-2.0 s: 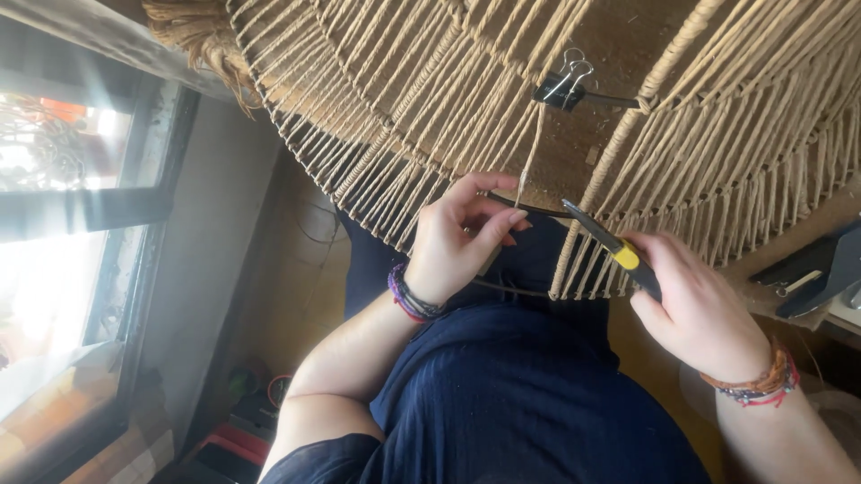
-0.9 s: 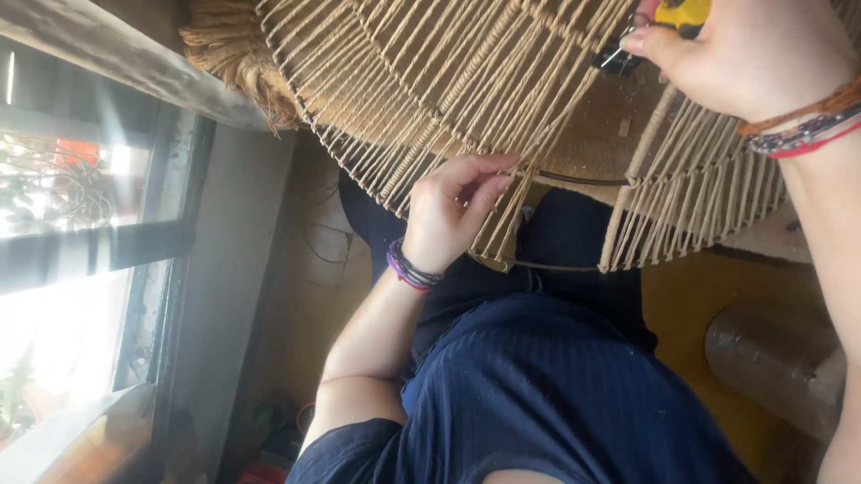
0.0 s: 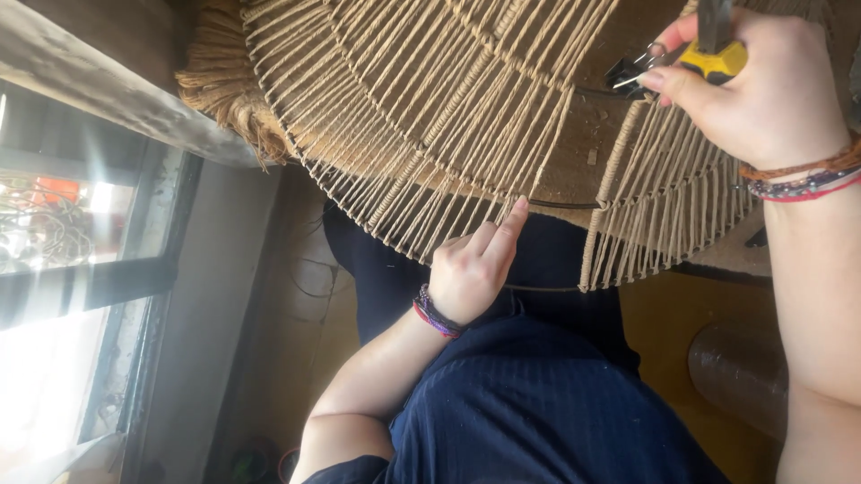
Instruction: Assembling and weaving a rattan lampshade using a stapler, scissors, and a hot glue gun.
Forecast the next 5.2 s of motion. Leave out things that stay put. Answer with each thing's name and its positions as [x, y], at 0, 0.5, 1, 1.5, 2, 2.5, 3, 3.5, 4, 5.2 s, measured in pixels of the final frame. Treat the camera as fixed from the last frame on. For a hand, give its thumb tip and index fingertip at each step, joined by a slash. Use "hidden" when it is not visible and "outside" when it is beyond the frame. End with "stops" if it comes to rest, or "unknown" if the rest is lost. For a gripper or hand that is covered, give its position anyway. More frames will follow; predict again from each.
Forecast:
yellow-handled pliers: [713, 56] [648, 52] [727, 174] [783, 260] outside outside outside outside stops
black binder clip: [628, 75] [586, 84] [576, 85] [567, 86] stops
loose tan weaving cord: [537, 181] [534, 186] [549, 190] [595, 160] hidden hidden hidden hidden hidden hidden
left hand: [507, 225]/[523, 201] [502, 225]/[523, 204] [523, 226]/[545, 206] [658, 237]/[676, 209] outside outside outside outside outside outside
right hand: [651, 69]/[668, 54] [601, 70]/[629, 61] unknown

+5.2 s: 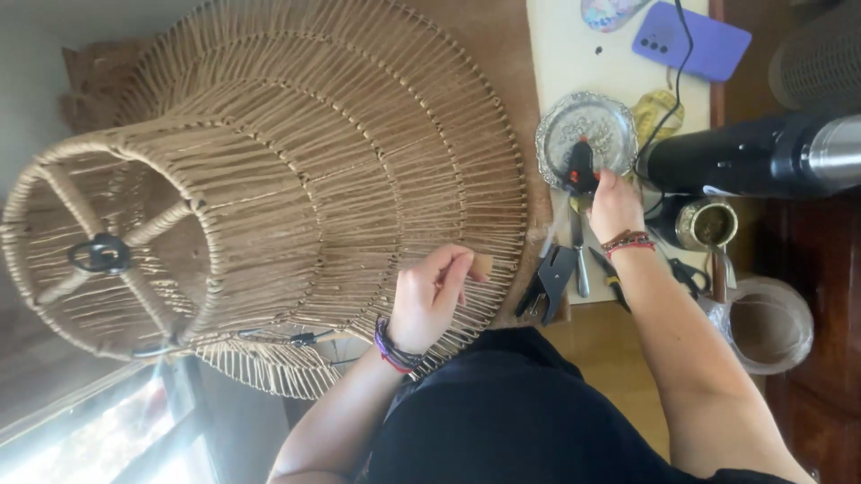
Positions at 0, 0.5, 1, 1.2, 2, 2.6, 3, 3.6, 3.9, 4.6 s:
black and orange hot glue gun: [581, 169] [590, 166] [603, 317] [554, 380] [524, 427] [521, 445] [524, 427] [524, 411] [530, 388] [566, 200]
small brown paper piece: [480, 266] [462, 291] [417, 404] [393, 423] outside outside outside [397, 474] [401, 457] [391, 380]
left hand: [466, 256]/[480, 263] [441, 285]/[443, 304] [408, 405]/[405, 401] [390, 427]/[380, 433] outside outside outside [393, 477]/[377, 483] [399, 461]/[384, 471] [380, 372]/[387, 366]
right hand: [596, 202]/[603, 172] [588, 178]/[617, 175] [614, 334]/[596, 296] [572, 401]/[565, 355] [531, 433]/[552, 408] [531, 449]/[549, 424] [531, 432]/[552, 408] [531, 416]/[552, 394] [535, 393]/[558, 373] [579, 214]/[589, 184]

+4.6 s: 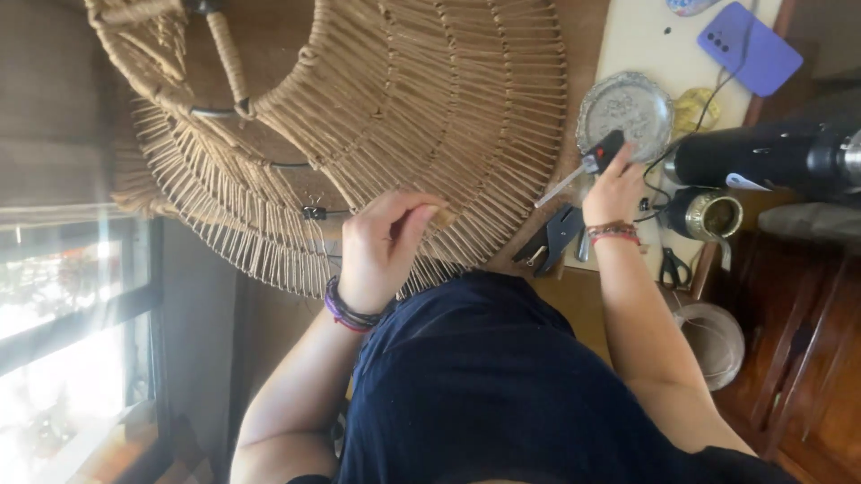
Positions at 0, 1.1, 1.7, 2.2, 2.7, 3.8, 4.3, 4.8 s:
small brown paper piece: [443, 216] [283, 261] [298, 281] [303, 277] [316, 257] hidden hidden hidden
loose tan weaving cord: hidden [308, 267] [286, 285] [293, 291] [292, 265] [302, 262] [307, 272] [308, 274]
left hand: [436, 204]/[442, 203] [267, 263]/[270, 262] [277, 291]/[288, 284] [289, 290]/[295, 284] [309, 270]/[313, 264] [324, 255]/[324, 247] [330, 250]/[332, 254] [331, 252]/[332, 255]
right hand: [608, 172]/[632, 140] [333, 268]/[331, 268] [346, 260]/[340, 260] [351, 259]/[343, 262] [345, 264]/[344, 273] [348, 262]/[345, 269] [343, 264]/[339, 267] [340, 255]/[339, 257]

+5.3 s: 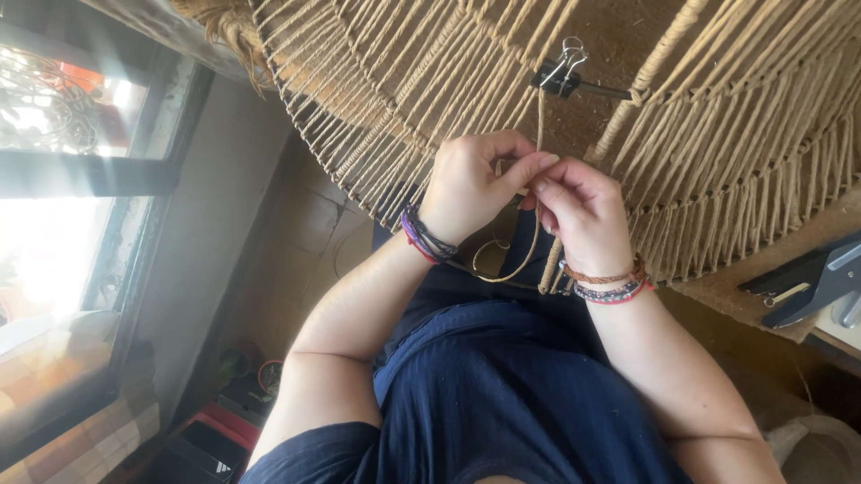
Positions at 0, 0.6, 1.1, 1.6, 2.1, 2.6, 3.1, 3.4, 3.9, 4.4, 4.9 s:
black-handled scissors: hidden hidden outside outside outside [675, 295] [559, 190] [590, 183] [616, 164] [637, 159] [634, 160]
small brown paper piece: hidden [524, 159] [524, 159] [524, 159] [524, 159] [524, 159] [517, 156] [553, 160] [553, 163] [573, 160] [570, 162]
loose tan weaving cord: [538, 175] hidden hidden hidden hidden [565, 230] [525, 183] [540, 177] [541, 178] [560, 182] [554, 185]
left hand: [551, 156]/[541, 167] [478, 161]/[477, 152] [764, 323]/[763, 318] [850, 383]/[823, 375] outside [675, 317]/[682, 303] [514, 173]/[518, 159] [547, 172]/[540, 150] [550, 184]/[543, 151] [559, 186]/[557, 149] [555, 187]/[552, 144]
right hand: [538, 176]/[530, 190] [551, 228]/[543, 219] [824, 330]/[824, 328] outside outside [621, 304]/[635, 269] [512, 201]/[538, 181] [526, 199]/[552, 180] [549, 170]/[594, 147] [572, 169]/[612, 151] [575, 170]/[613, 151]

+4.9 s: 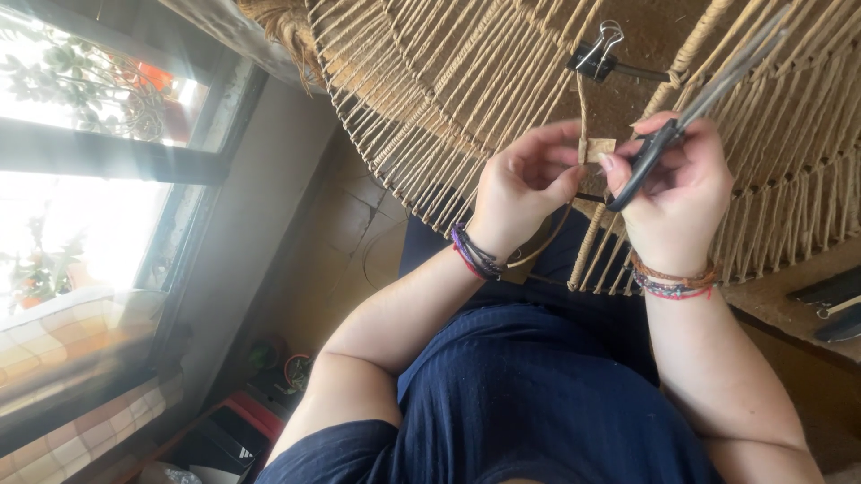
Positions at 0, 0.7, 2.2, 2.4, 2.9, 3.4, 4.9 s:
black and orange hot glue gun: outside outside outside outside outside outside [660, 285]
black-handled scissors: [665, 137] [615, 236] [619, 227] [708, 248] outside outside hidden
small brown paper piece: [600, 149] [600, 148] [575, 151] hidden hidden hidden hidden
left hand: [584, 173]/[582, 130] [585, 175]/[581, 141] [570, 170]/[565, 140] [577, 184]/[581, 140] [855, 307]/outside outside [708, 291]/[714, 269]
right hand: [605, 155]/[645, 134] [593, 271]/[596, 239] [583, 263]/[602, 224] [674, 305]/[709, 256] outside outside [641, 294]/[702, 256]

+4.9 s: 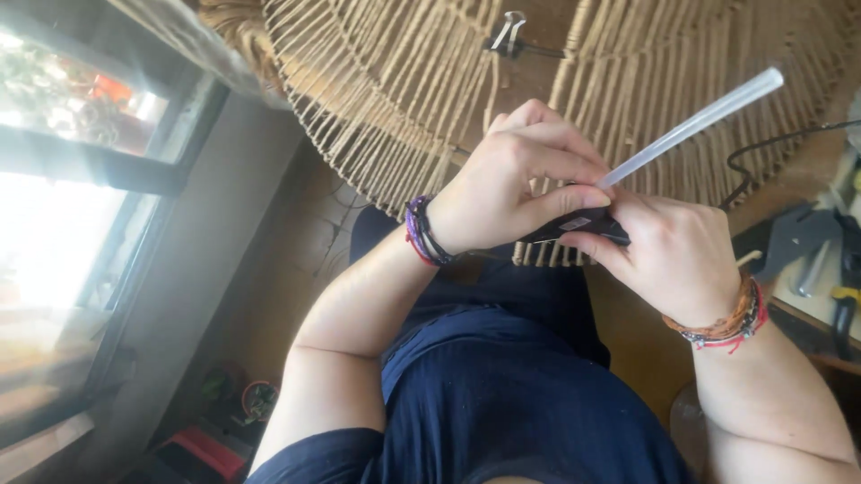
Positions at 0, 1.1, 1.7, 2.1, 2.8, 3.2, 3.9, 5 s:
black and orange hot glue gun: [579, 225] [600, 108] [590, 104] [587, 113] [586, 118] [591, 122] [588, 108] [579, 136]
left hand: [603, 202]/[609, 188] [500, 141]/[503, 113] stops
right hand: [569, 244]/[615, 207] [606, 142]/[610, 125] [604, 121]/[617, 109] [599, 132]/[630, 115] [596, 141]/[636, 114] [597, 147]/[645, 114] [593, 133]/[643, 99] [588, 163]/[637, 130]

